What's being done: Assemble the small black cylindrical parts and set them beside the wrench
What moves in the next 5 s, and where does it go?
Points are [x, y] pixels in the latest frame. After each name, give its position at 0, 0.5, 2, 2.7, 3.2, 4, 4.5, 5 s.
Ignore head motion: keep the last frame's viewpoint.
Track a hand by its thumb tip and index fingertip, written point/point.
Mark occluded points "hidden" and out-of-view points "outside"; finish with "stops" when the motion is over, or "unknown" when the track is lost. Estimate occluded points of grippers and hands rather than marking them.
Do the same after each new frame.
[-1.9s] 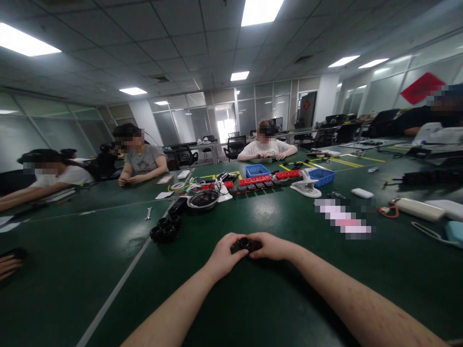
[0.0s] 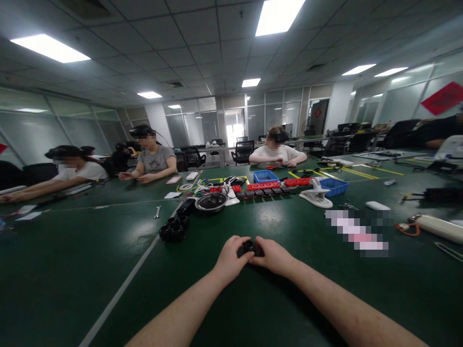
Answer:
left hand: [252, 253]/[253, 240] [253, 257]/[252, 245] stops
right hand: [251, 260]/[256, 251] [254, 263]/[256, 254] [253, 264]/[258, 255] [255, 266]/[256, 253] [259, 266]/[254, 254] [260, 265]/[256, 256] [253, 264]/[254, 249] [255, 266]/[257, 254]

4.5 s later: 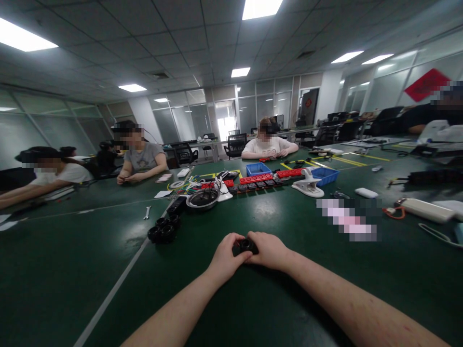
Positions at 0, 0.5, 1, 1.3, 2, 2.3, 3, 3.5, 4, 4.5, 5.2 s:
left hand: [248, 253]/[246, 242] [248, 254]/[247, 242] [248, 254]/[246, 242] [248, 253]/[246, 243] [248, 253]/[248, 242] [247, 252]/[242, 233] [247, 252]/[243, 241] [249, 256]/[248, 242] [247, 253]/[250, 237] [247, 253]/[250, 239] [247, 254]/[247, 241]

